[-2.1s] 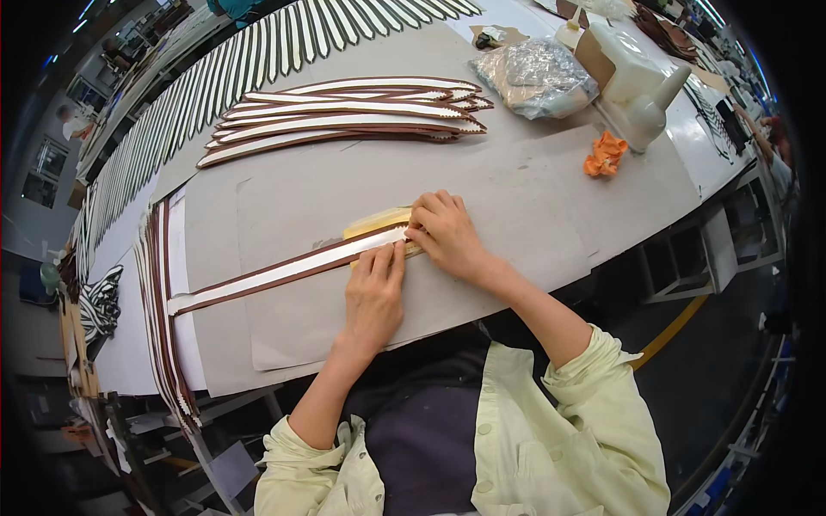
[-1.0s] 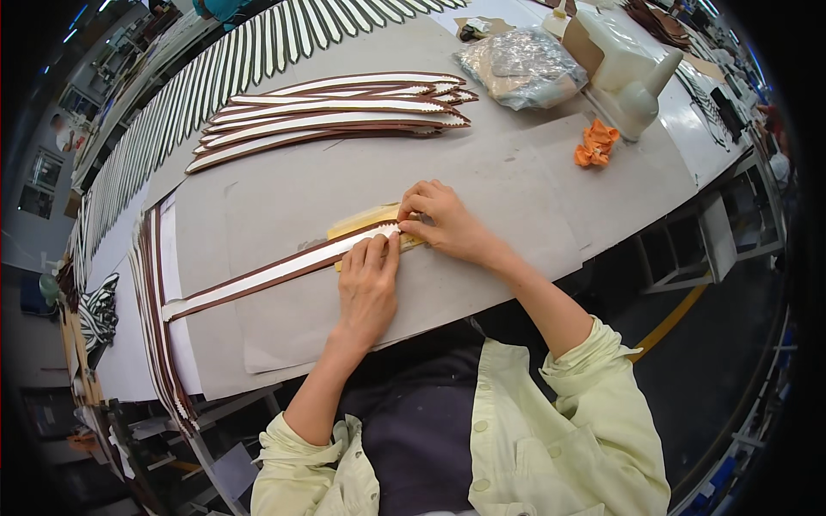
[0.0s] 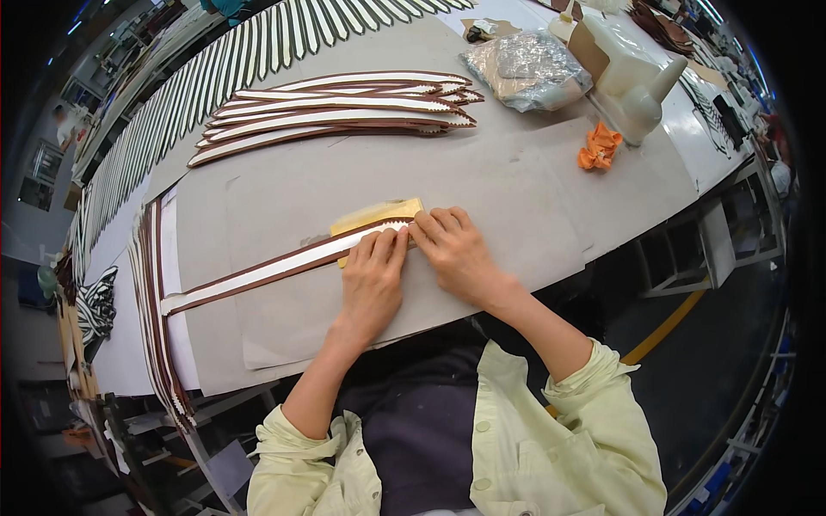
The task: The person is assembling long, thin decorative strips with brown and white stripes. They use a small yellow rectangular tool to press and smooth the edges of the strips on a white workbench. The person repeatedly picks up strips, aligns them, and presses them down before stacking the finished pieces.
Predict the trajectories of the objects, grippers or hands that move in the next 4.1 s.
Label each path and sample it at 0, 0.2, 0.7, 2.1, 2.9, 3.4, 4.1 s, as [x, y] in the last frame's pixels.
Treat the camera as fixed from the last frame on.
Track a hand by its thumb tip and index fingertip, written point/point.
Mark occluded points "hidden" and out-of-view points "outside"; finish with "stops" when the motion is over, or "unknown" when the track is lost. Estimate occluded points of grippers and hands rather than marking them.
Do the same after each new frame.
brown and white strip: [277, 267] [275, 267] [277, 269] [261, 282] [258, 288] [255, 289] [266, 281]
left hand: [388, 264]/[403, 230] [363, 275]/[374, 243] [365, 268]/[374, 238] [333, 247]/[324, 232] [152, 277]/[126, 284] [364, 246]/[362, 236] [365, 232]/[360, 226]
right hand: [430, 248]/[419, 227] [422, 240]/[412, 223] [427, 262]/[415, 233] [418, 248]/[402, 220] [353, 260]/[359, 257] [395, 246]/[394, 232] [414, 277]/[410, 245]

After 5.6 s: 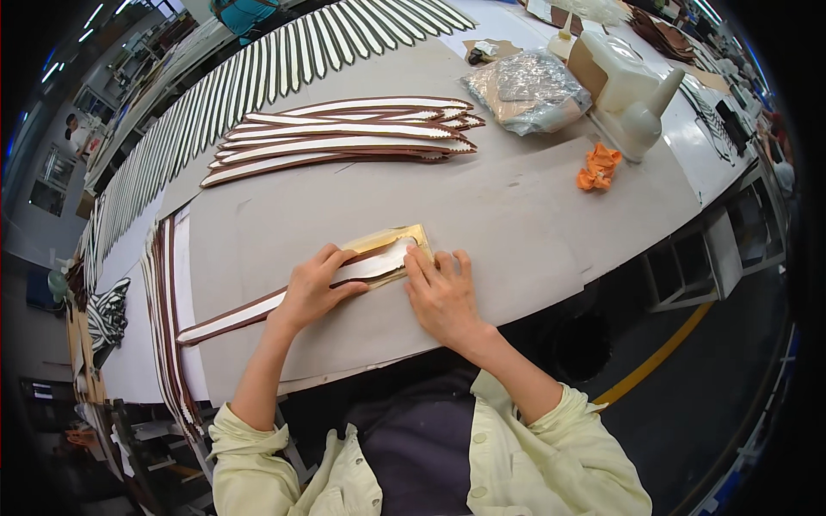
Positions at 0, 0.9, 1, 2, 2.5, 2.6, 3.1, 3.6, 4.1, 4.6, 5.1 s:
left hand: [364, 287]/[354, 253] [358, 284]/[360, 246] [355, 284]/[361, 250] [328, 288]/[341, 263] [330, 302]/[343, 273] [333, 292]/[343, 268] [393, 248]/[403, 238] [387, 251]/[399, 241] [387, 265]/[404, 246] [381, 268]/[394, 245] [379, 271]/[391, 245]

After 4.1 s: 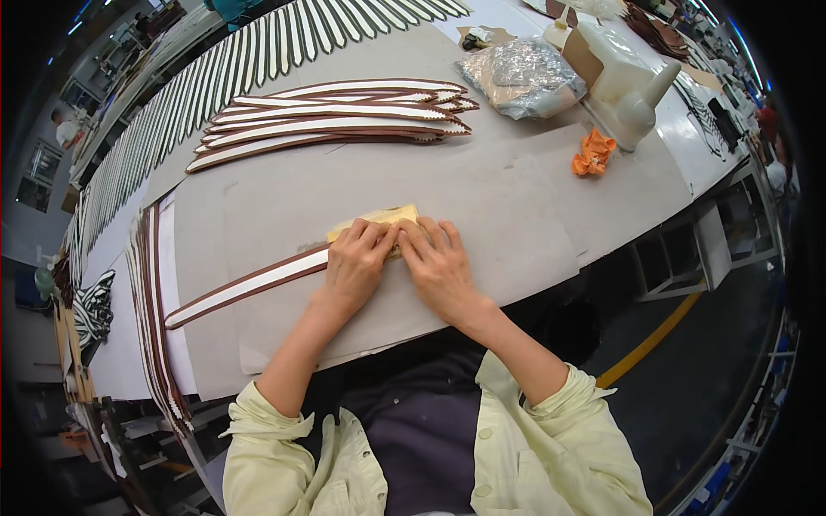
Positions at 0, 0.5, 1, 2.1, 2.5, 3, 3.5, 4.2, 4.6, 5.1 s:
left hand: [379, 246]/[397, 226] [373, 250]/[387, 225] [371, 252]/[384, 226] [345, 291]/[351, 254] [354, 285]/[359, 245] [369, 282]/[378, 245] [376, 280]/[384, 241] [381, 282]/[391, 243] [386, 280]/[393, 242] [387, 272]/[397, 237]
right hand: [411, 260]/[406, 234] [409, 261]/[402, 236] [412, 259]/[397, 239] [383, 245]/[390, 233] [386, 240]/[390, 233] [388, 239]/[392, 231] [397, 234]/[403, 225] [394, 228]/[403, 219] [394, 225]/[406, 218] [433, 245]/[420, 227]

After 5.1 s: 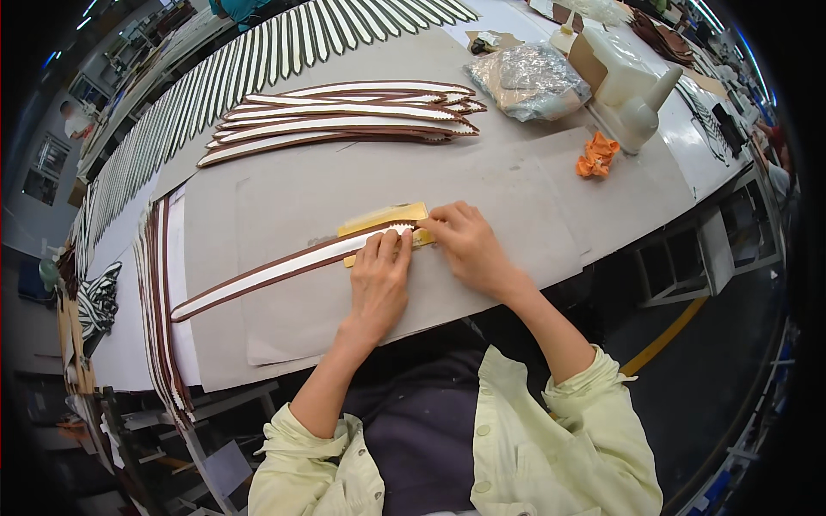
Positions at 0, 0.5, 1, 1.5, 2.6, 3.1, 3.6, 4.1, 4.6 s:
brown and white strip: [285, 267] [286, 268] [279, 272] [277, 272] [261, 277] [280, 252] [308, 118] [309, 125] hidden
brown and white strip: hidden hidden hidden hidden hidden hidden hidden [169, 311] [93, 263]
left hand: [396, 269]/[406, 234] [394, 266]/[409, 233] [394, 269]/[405, 237] [393, 263]/[395, 229] [336, 261]/[321, 238] [246, 283]/[245, 253] [181, 283]/[162, 265] [187, 330]/[174, 333] [106, 259]/[94, 259]
right hand: [441, 242]/[428, 225] [434, 252]/[421, 230] [441, 251]/[425, 222] [431, 259]/[414, 232] [379, 252]/[361, 223] [410, 208]/[393, 200] [402, 111]/[398, 98] [385, 197]/[369, 168] [364, 262]/[360, 243]

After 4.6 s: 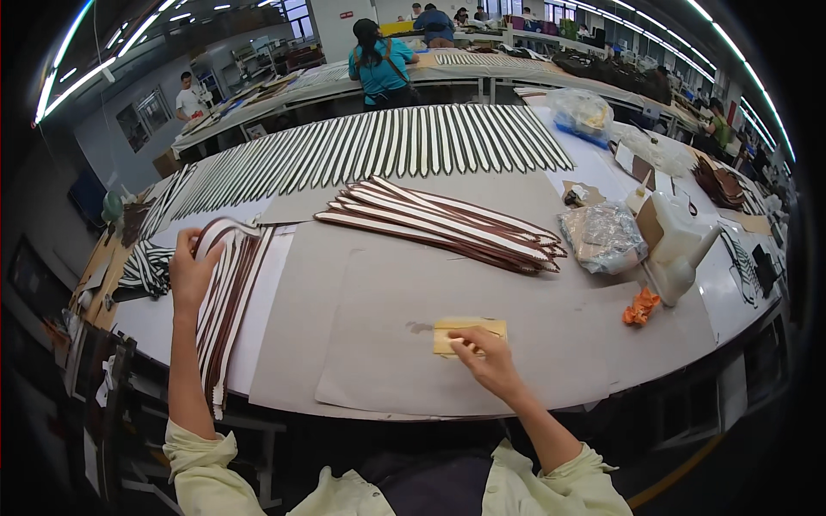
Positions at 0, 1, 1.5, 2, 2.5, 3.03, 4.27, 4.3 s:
brown and white strip: [201, 239] [381, 333] [387, 333] [392, 332] [400, 335] [394, 340] [386, 337] [387, 336]
left hand: [217, 244]/[203, 236] [461, 334]/[459, 325] [453, 334]/[452, 328] [454, 335]/[452, 329] [457, 350]/[460, 327] [455, 349]/[462, 327] [471, 333]/[479, 324] [479, 331]/[487, 323]
right hand: [450, 351]/[450, 336] [428, 343]/[416, 338] [468, 369]/[480, 344] [470, 368]/[484, 342] [484, 366]/[490, 341] [486, 365]/[491, 339] [488, 359]/[488, 343] [488, 358]/[487, 343]

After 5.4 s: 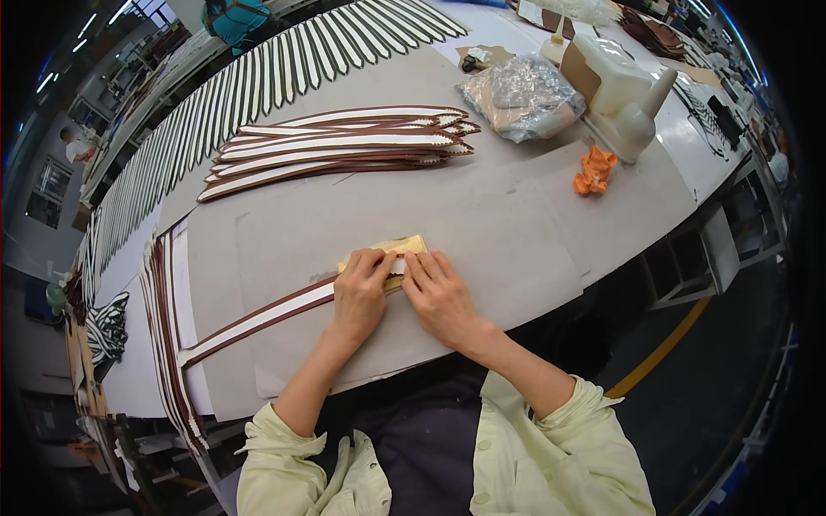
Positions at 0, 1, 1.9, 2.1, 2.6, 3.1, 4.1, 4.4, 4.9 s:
left hand: [378, 274]/[393, 253] [380, 286]/[393, 256] [398, 301]/[399, 268] [401, 301]/[403, 270] [402, 300]/[410, 264] [401, 297]/[411, 261] [423, 334]/[427, 319] [465, 447]/[458, 423] [453, 442]/[444, 424]
right hand: [416, 292]/[410, 270] [418, 289]/[412, 271] [419, 265]/[418, 260] [421, 260]/[422, 255] [423, 255]/[427, 252] [419, 254]/[422, 252] [437, 272]/[419, 253] [429, 271]/[413, 253] [428, 270]/[415, 257]

